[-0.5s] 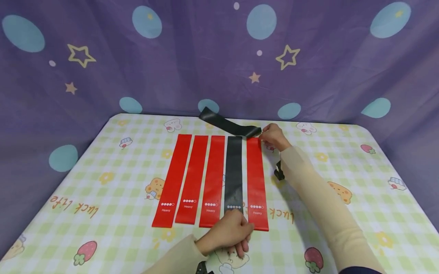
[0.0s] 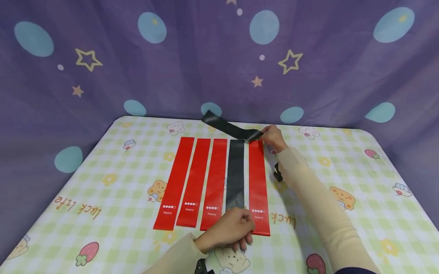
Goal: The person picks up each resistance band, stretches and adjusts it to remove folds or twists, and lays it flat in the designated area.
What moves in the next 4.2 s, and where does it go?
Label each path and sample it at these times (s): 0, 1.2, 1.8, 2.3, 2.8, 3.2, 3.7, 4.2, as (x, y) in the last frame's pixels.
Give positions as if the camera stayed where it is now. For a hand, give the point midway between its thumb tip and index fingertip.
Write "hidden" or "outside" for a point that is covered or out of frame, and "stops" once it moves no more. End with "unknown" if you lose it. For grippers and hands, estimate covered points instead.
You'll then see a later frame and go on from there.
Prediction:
black resistance band: (233, 130) (230, 128) (230, 131) (233, 136) (243, 138) (246, 144) (247, 157) (248, 164)
left hand: (251, 229) (240, 171) (239, 148) (234, 144) (233, 136) (234, 131) (232, 133) (229, 136)
right hand: (256, 138) (246, 135) (243, 141) (243, 150) (243, 157) (244, 162) (248, 178) (254, 189)

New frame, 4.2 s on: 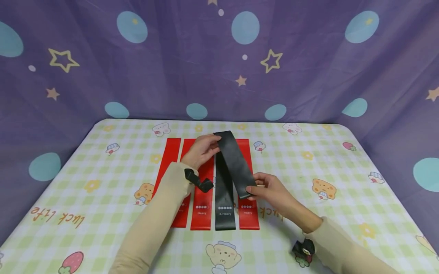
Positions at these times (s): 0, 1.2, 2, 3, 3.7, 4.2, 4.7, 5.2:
black resistance band: (235, 162) (233, 168) (235, 159) (240, 155) (241, 153) (238, 157) (236, 168) (240, 172)
left hand: (215, 135) (203, 130) (189, 137) (188, 149) (188, 153) (185, 152) (189, 143) (204, 133)
right hand: (241, 186) (252, 202) (271, 174) (281, 152) (284, 150) (281, 159) (273, 182) (270, 198)

